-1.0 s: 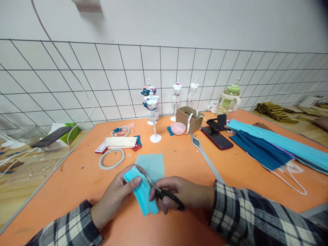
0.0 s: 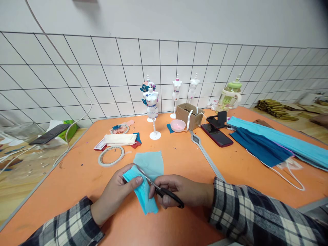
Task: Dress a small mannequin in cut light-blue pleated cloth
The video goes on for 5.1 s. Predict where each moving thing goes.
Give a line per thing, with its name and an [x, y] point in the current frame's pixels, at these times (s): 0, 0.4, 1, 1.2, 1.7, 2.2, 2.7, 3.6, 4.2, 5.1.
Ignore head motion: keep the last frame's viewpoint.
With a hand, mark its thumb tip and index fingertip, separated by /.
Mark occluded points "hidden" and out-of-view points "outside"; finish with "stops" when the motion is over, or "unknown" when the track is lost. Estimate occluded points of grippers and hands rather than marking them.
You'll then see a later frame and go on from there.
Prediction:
folded bright-blue pleated mask piece: [142, 191] [143, 193] [144, 195] [145, 196] [145, 197] [145, 198] [146, 199] [146, 201] stops
left hand: [143, 178]/[140, 181] [144, 178]/[142, 183] [146, 180]/[144, 184] [147, 181]/[144, 183] [149, 183]/[145, 186] [150, 184]/[146, 187] [151, 184]/[146, 188] [152, 187]/[148, 190] [153, 189]/[149, 193] [153, 189]/[151, 191]

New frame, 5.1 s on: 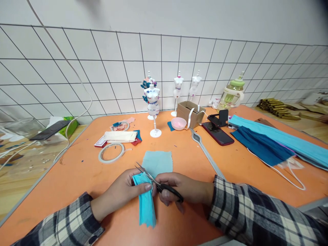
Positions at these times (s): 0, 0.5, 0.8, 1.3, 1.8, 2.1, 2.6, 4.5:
black-handled scissors: [159, 185] [158, 186] [158, 187] [159, 186] [158, 187] [158, 186] [158, 186] [190, 149]
folded bright-blue pleated mask piece: [146, 200] [146, 200] [146, 200] [145, 201] [145, 201] [145, 202] [145, 202] [124, 134]
left hand: [153, 186]/[151, 188] [154, 186]/[149, 189] [154, 186]/[148, 190] [153, 187]/[151, 190] [154, 187]/[148, 190] [153, 187]/[149, 190] [154, 187]/[151, 190] [118, 129]/[111, 119]
right hand: [158, 202]/[155, 195] [158, 203]/[155, 196] [158, 205]/[155, 196] [158, 203]/[155, 196] [157, 205]/[155, 196] [157, 205]/[155, 196] [156, 205]/[154, 196] [172, 186]/[164, 175]

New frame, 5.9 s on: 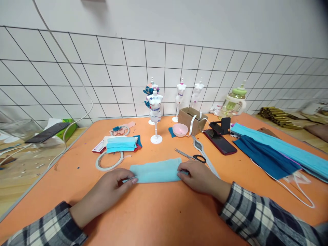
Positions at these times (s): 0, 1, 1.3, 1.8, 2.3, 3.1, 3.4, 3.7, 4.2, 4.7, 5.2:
thin light-blue cloth sheet: [156, 172] [157, 171] [153, 168] [152, 168] [154, 167] [153, 170] [151, 172] [151, 175] [145, 182] [145, 187] [146, 201]
small white mannequin with blue specks: [156, 111] [156, 111] [156, 111] [156, 111] [156, 111] [156, 111] [156, 111] [156, 111] [156, 111] [157, 109] [139, 132]
left hand: [137, 180]/[135, 184] [155, 224]/[160, 181] [157, 222]/[157, 179] [156, 222]/[156, 178] [156, 222]/[156, 178] [132, 211]/[134, 179] [128, 194]/[131, 173] [128, 188]/[132, 189] [132, 162]/[135, 151] [165, 113]/[157, 106] [149, 138]/[154, 129]
right hand: [179, 173]/[181, 177] [178, 172]/[180, 172] [160, 199]/[155, 174] [174, 188]/[170, 170] [183, 176]/[179, 160] [155, 199]/[152, 174] [156, 196]/[152, 175] [158, 198]/[154, 179] [154, 185]/[151, 186] [158, 216]/[149, 208] [153, 178]/[130, 168]

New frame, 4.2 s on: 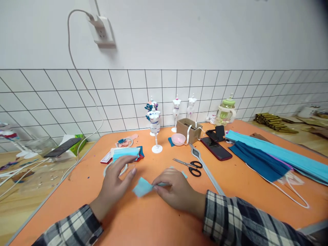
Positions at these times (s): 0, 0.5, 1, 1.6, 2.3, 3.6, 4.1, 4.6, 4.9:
thin light-blue cloth sheet: [148, 186] [147, 186] [144, 188] [153, 163] [158, 163] [155, 167] [155, 166] [157, 170] [157, 170]
small white mannequin with blue specks: [155, 126] [156, 122] [141, 141] [133, 180] [138, 176] [133, 177] [134, 179] stops
left hand: [136, 168]/[138, 159] [163, 125]/[156, 119] [149, 145]/[153, 139] [132, 149]/[151, 169] [148, 154]/[158, 168] [147, 151]/[147, 168] [151, 155]/[151, 169] [153, 156]/[150, 170] [150, 156]/[150, 171]
right hand: [154, 187]/[152, 188] [157, 211]/[151, 205] [150, 171]/[136, 163] [162, 146]/[148, 150] [159, 149]/[156, 143] [154, 167]/[156, 172] [153, 159]/[148, 147] [153, 154]/[153, 153] [153, 154]/[153, 153]

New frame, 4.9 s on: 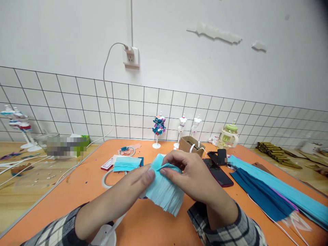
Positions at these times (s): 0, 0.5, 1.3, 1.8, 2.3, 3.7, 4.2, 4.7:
thin light-blue cloth sheet: [165, 187] [167, 181] [168, 180] [161, 178] [165, 182] [166, 179] [163, 176] [166, 181]
small white mannequin with blue specks: [145, 193] [150, 190] [150, 193] [142, 187] [144, 189] [147, 187] stops
left hand: [161, 171]/[156, 187] [161, 174]/[158, 187] [163, 177]/[157, 191] [153, 165]/[153, 179] [157, 170]/[153, 185] [158, 171]/[154, 186] [161, 173]/[158, 186] [159, 177]/[164, 181]
right hand: [162, 170]/[162, 169] [161, 167]/[167, 160] [165, 161]/[173, 159] [164, 183]/[168, 175] [165, 183]/[173, 189] [167, 183]/[168, 185] [165, 179]/[172, 162] [168, 175]/[172, 163]

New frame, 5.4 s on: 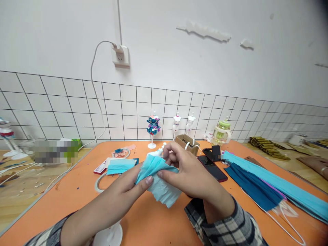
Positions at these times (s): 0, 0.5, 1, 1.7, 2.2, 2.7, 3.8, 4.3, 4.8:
thin light-blue cloth sheet: [159, 179] [159, 176] [165, 184] [160, 179] [154, 166] [154, 165] [152, 165] [155, 168] [154, 170]
small white mannequin with blue specks: [142, 189] [144, 190] [146, 198] [142, 185] [137, 177] [136, 179] [138, 181] [142, 184] [142, 185]
left hand: [154, 178]/[158, 179] [151, 180]/[156, 175] [149, 184]/[152, 182] [148, 170]/[150, 178] [141, 162]/[145, 170] [141, 164]/[142, 173] [145, 167]/[147, 177] [151, 168]/[154, 174] [151, 168]/[152, 177]
right hand: [160, 174]/[162, 160] [156, 167]/[166, 161] [157, 168]/[162, 162] [154, 157]/[163, 159] [160, 161]/[160, 155] [161, 176]/[162, 177] [160, 178]/[155, 187] [158, 172]/[172, 159] [157, 169]/[164, 154]

